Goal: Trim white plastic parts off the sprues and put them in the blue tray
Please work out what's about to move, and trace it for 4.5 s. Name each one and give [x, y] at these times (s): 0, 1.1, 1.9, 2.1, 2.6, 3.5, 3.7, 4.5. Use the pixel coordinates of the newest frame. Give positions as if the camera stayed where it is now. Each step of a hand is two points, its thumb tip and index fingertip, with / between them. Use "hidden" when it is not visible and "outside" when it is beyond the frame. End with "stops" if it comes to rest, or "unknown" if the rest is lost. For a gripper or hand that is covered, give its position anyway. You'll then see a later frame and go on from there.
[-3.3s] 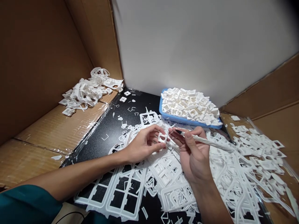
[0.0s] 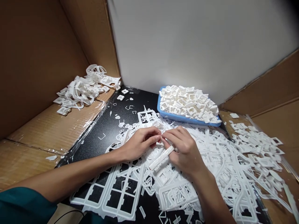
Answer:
white-handled craft knife: [164, 155] [180, 147] [175, 152] [179, 146] [179, 144] [175, 142] [167, 141] [166, 141]
small white square plastic part: [162, 137] [155, 128] [164, 137] [160, 131] [151, 121] [179, 125] [206, 84] hidden
left hand: [163, 137]/[162, 141] [155, 126]/[158, 126] [166, 141]/[170, 135] [162, 132]/[164, 130] [153, 119]/[153, 122] [181, 129]/[176, 134] [216, 89]/[203, 92] [206, 77]/[204, 75]
right hand: [166, 140]/[160, 139] [174, 140]/[176, 139] [164, 143]/[165, 137] [169, 137]/[170, 133] [182, 134]/[175, 131] [183, 140]/[171, 133] [176, 136]/[170, 132] [175, 135]/[171, 136]

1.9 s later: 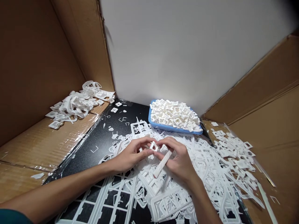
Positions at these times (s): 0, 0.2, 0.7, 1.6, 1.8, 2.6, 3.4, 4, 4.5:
white-handled craft knife: [164, 161] [168, 155] [168, 153] [165, 151] [158, 152] [157, 152] [161, 148] [195, 148] [176, 158]
small white square plastic part: [154, 147] [151, 142] [142, 133] [166, 136] [183, 103] hidden hidden hidden hidden
small white square plastic part: [114, 110] [114, 110] [114, 110] [114, 110] [114, 110] [114, 110] [114, 110] [124, 110] [152, 142]
left hand: [156, 150]/[159, 145] [152, 143]/[155, 141] [144, 131]/[144, 133] [167, 140]/[163, 144] [189, 107]/[182, 108] [187, 95]/[185, 93] [111, 95]/[113, 95] [128, 114]/[128, 110] [155, 146]/[155, 139]
right hand: [155, 153]/[155, 147] [159, 147]/[160, 143] [170, 144]/[164, 141] [172, 149]/[161, 143] [166, 146]/[160, 142] [165, 145]/[161, 146] [164, 148]/[160, 142] [185, 144]/[172, 141] [163, 150]/[161, 151]

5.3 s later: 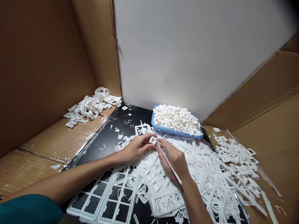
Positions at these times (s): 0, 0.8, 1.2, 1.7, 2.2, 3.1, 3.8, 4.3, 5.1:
white-handled craft knife: [169, 163] [175, 159] [175, 160] [173, 161] [167, 175] [180, 159] [178, 158] [171, 157] [171, 158]
small white square plastic part: [153, 141] [152, 139] [153, 142] [153, 143] [153, 142] [150, 138] [152, 136] [160, 129] [164, 105]
left hand: [155, 145]/[158, 138] [156, 145]/[155, 138] [156, 148]/[157, 141] [156, 149]/[159, 141] [157, 147]/[158, 139] [154, 137]/[156, 143] [154, 136]/[155, 139] [162, 131]/[162, 124] [164, 107]/[165, 103]
right hand: [161, 149]/[155, 147] [169, 143]/[168, 145] [160, 148]/[160, 149] [159, 151]/[158, 151] [157, 150]/[152, 151] [167, 144]/[168, 148] [165, 144]/[166, 149] [164, 145]/[163, 149] [163, 145]/[163, 150]

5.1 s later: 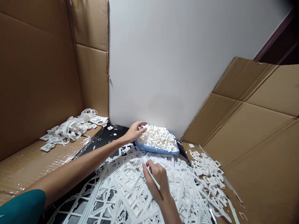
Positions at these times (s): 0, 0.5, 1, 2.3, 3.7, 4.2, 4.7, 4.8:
white-handled craft knife: [152, 177] [152, 178] [152, 176] [152, 180] [141, 193] [150, 174] stops
small white square plastic part: [110, 128] [110, 128] [110, 128] [134, 164] [133, 159] [132, 160] [136, 161] [136, 162]
left hand: [146, 128]/[147, 124] [115, 127]/[117, 125] [112, 131]/[110, 131] [134, 167]/[139, 160] [133, 164]/[138, 157] [135, 164]/[138, 156] [132, 166]/[141, 160] [131, 168]/[142, 160]
right hand: [145, 164]/[146, 170] [144, 165]/[145, 171] [145, 165]/[145, 171] [139, 169]/[137, 171] [137, 169]/[132, 173] [138, 165]/[139, 168] stops

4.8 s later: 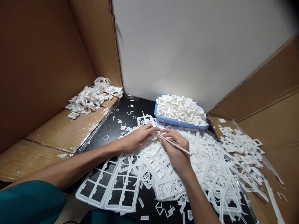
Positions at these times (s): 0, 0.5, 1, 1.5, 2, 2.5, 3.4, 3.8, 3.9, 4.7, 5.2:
white-handled craft knife: [174, 145] [179, 142] [182, 145] [169, 169] [171, 162] [190, 144] [188, 145] [183, 142] [182, 143] [176, 152] [180, 150]
small white square plastic part: [157, 133] [158, 133] [156, 131] [154, 133] [151, 136] [153, 134] [152, 134] [149, 134] [149, 134] [148, 136] [151, 136]
left hand: [151, 138]/[163, 132] [154, 136]/[162, 131] [155, 132]/[160, 127] [156, 131]/[158, 136] [155, 130]/[154, 135] [154, 128]/[153, 135] [155, 132]/[156, 136] [155, 136]/[154, 132] [155, 139]/[154, 133] [152, 141]/[155, 133] [153, 139]/[156, 130]
right hand: [161, 137]/[160, 140] [162, 136]/[163, 140] [162, 135]/[163, 140] [158, 145]/[153, 146] [160, 143]/[156, 142] [177, 131]/[177, 134] [170, 132]/[169, 136] [167, 135]/[165, 139] [165, 136]/[163, 140] [158, 141]/[157, 147] [162, 141]/[162, 146]

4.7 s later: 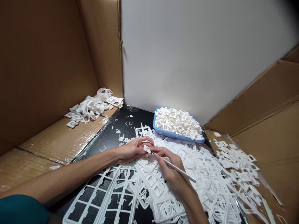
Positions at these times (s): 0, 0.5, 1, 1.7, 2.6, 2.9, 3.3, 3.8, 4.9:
white-handled craft knife: [174, 167] [179, 165] [180, 169] [181, 172] [183, 163] [181, 161] [177, 166] [180, 164] [154, 167]
small white square plastic part: [147, 149] [150, 149] [151, 150] [160, 136] [152, 147] stops
left hand: [151, 155]/[153, 145] [152, 152]/[155, 142] [153, 153]/[156, 145] [153, 149]/[157, 146] [155, 148]/[153, 149] [154, 149]/[150, 149] [155, 151]/[149, 150] [154, 150]/[148, 151] [157, 152]/[156, 146]
right hand: [157, 155]/[155, 161] [161, 155]/[160, 160] [162, 153]/[160, 158] [167, 152]/[163, 152] [165, 149]/[164, 156] [163, 151]/[162, 157] [159, 153]/[157, 156] [165, 149]/[162, 149] [159, 152]/[155, 153]

